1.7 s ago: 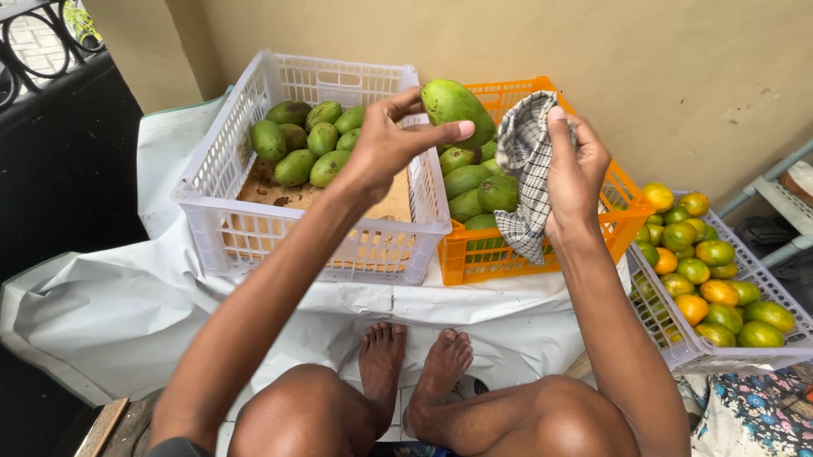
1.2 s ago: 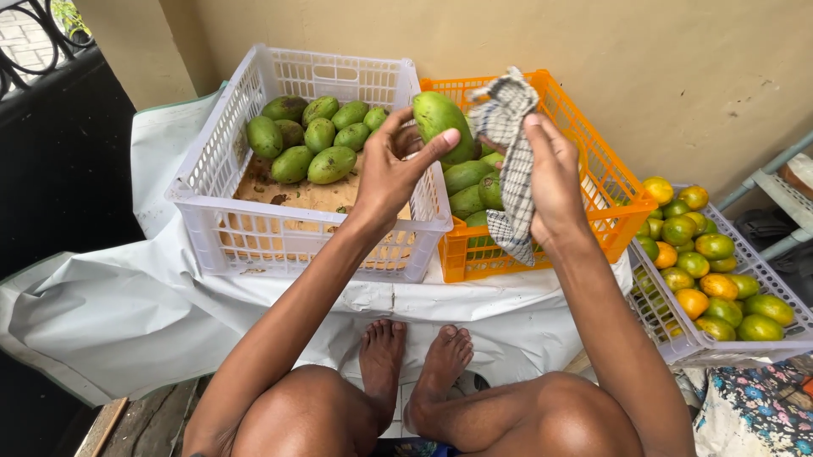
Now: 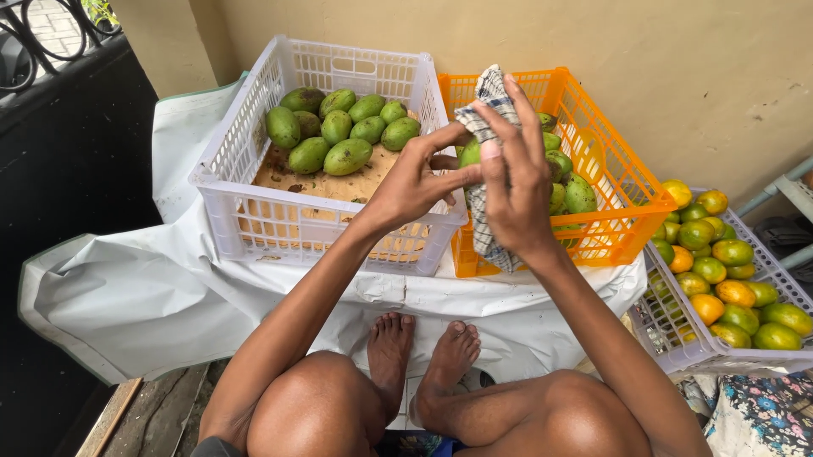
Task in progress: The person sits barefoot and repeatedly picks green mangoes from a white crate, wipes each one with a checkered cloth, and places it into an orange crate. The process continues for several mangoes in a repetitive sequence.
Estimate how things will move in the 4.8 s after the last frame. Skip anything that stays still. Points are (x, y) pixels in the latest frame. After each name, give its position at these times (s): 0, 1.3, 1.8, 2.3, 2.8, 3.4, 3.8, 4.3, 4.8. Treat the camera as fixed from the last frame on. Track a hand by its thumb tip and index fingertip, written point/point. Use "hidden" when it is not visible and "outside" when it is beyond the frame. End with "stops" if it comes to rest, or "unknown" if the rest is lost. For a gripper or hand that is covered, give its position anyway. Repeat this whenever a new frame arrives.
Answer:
green mango: (474, 156) (477, 128) (451, 103) (440, 95) (415, 88) (450, 103) (461, 111) (469, 105) (494, 147)
checkered cloth: (486, 165) (533, 160) (517, 161) (492, 182) (499, 187) (502, 166) (484, 156) (476, 169) (505, 180)
left hand: (489, 171)/(489, 150) (454, 109)/(494, 128) (426, 99)/(447, 115) (414, 94)/(440, 98) (387, 89)/(413, 89) (428, 105)/(437, 98) (455, 128)/(473, 106) (466, 128)/(465, 98) (499, 178)/(504, 122)
right hand: (491, 144)/(478, 105) (600, 110)/(565, 114) (584, 113)/(551, 127) (474, 145)/(478, 120) (501, 133)/(491, 113) (531, 126)/(539, 80) (495, 153)/(493, 100) (500, 150)/(506, 93) (551, 127)/(509, 107)

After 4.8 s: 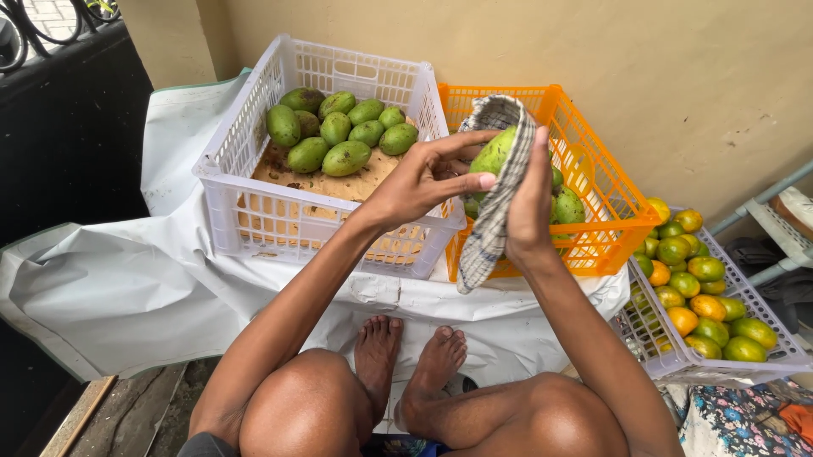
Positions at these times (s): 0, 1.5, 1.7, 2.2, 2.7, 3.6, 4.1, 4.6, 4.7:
green mango: (495, 156) (474, 126) (456, 111) (494, 157) (457, 141) (465, 117) (484, 157) (478, 143) (482, 156)
checkered cloth: (503, 188) (494, 194) (484, 144) (496, 204) (471, 186) (449, 208) (491, 215) (472, 204) (474, 215)
left hand: (500, 185)/(506, 133) (478, 142)/(462, 98) (457, 124)/(444, 88) (490, 181)/(490, 120) (467, 164)/(463, 106) (466, 153)/(458, 105) (489, 186)/(499, 160) (482, 179)/(478, 112) (482, 190)/(485, 126)
right hand: (550, 140)/(510, 119) (510, 136)/(514, 119) (480, 178)/(462, 133) (546, 150)/(533, 94) (484, 169)/(485, 117) (478, 173)/(494, 121) (519, 152)/(494, 121) (501, 183)/(497, 127) (512, 171)/(499, 119)

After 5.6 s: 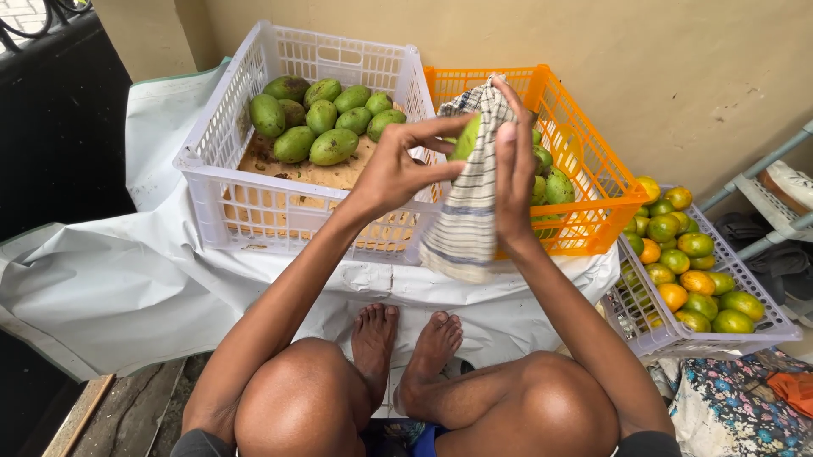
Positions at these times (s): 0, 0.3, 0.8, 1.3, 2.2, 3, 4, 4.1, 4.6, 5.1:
green mango: (469, 138) (459, 150) (466, 154) (476, 124) (457, 105) (449, 94) (462, 116) (458, 117) (479, 139) (460, 109)
checkered cloth: (473, 187) (464, 173) (474, 184) (476, 188) (445, 178) (446, 177) (475, 180) (475, 152) (487, 195) (450, 179)
left hand: (462, 173)/(472, 117) (471, 168)/(471, 122) (469, 173)/(476, 124) (470, 153)/(466, 102) (462, 135)/(448, 88) (444, 126)/(429, 87) (451, 131)/(428, 107) (450, 131)/(425, 114) (471, 160)/(480, 151) (462, 148)/(452, 101)
right hand: (506, 132)/(500, 88) (482, 134)/(479, 97) (487, 132)/(494, 97) (515, 121)/(516, 90) (488, 138)/(489, 86) (475, 140)/(485, 91) (509, 136)/(516, 94) (476, 145)/(514, 94) (526, 109)/(514, 67) (486, 148)/(489, 87)

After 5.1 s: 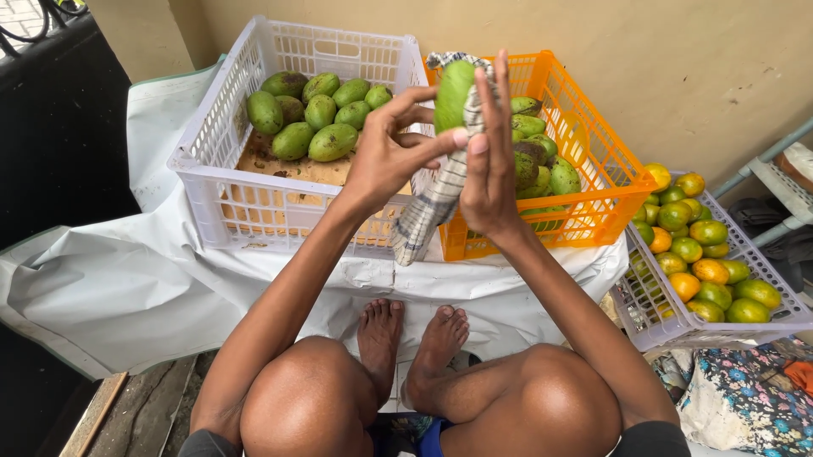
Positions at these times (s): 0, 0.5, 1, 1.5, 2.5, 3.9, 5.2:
green mango: (455, 98) (484, 138) (449, 134) (478, 142) (470, 142) (438, 101) (448, 108)
checkered cloth: (446, 171) (501, 195) (456, 153) (488, 189) (460, 188) (449, 169) (466, 170)
left hand: (459, 139)/(447, 90) (476, 171)/(476, 111) (459, 154)/(449, 96) (475, 176)/(473, 114) (468, 182)/(467, 117) (455, 137)/(429, 69) (448, 123)/(426, 89)
right hand: (482, 138)/(484, 74) (544, 98)/(507, 84) (463, 128)/(456, 84) (506, 102)/(477, 91) (493, 120)/(471, 95) (463, 132)/(470, 80) (511, 104)/(508, 107)

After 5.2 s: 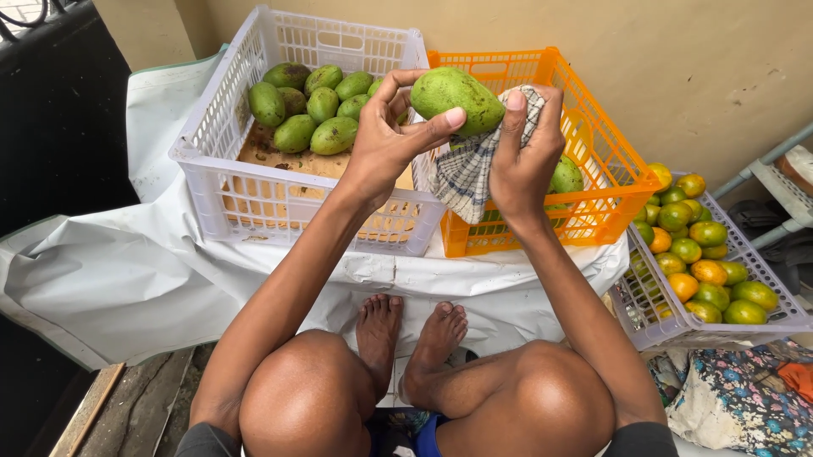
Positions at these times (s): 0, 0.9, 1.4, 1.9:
green mango: (456, 102) (430, 90) (462, 114) (441, 113)
checkered cloth: (473, 165) (453, 110) (477, 124) (466, 104)
left hand: (456, 116)/(434, 82) (438, 92)/(456, 94) (469, 132)/(477, 88) (456, 133)/(443, 90)
right hand: (521, 98)/(517, 101) (457, 137)/(459, 82) (494, 114)/(491, 64) (452, 136)/(449, 83)

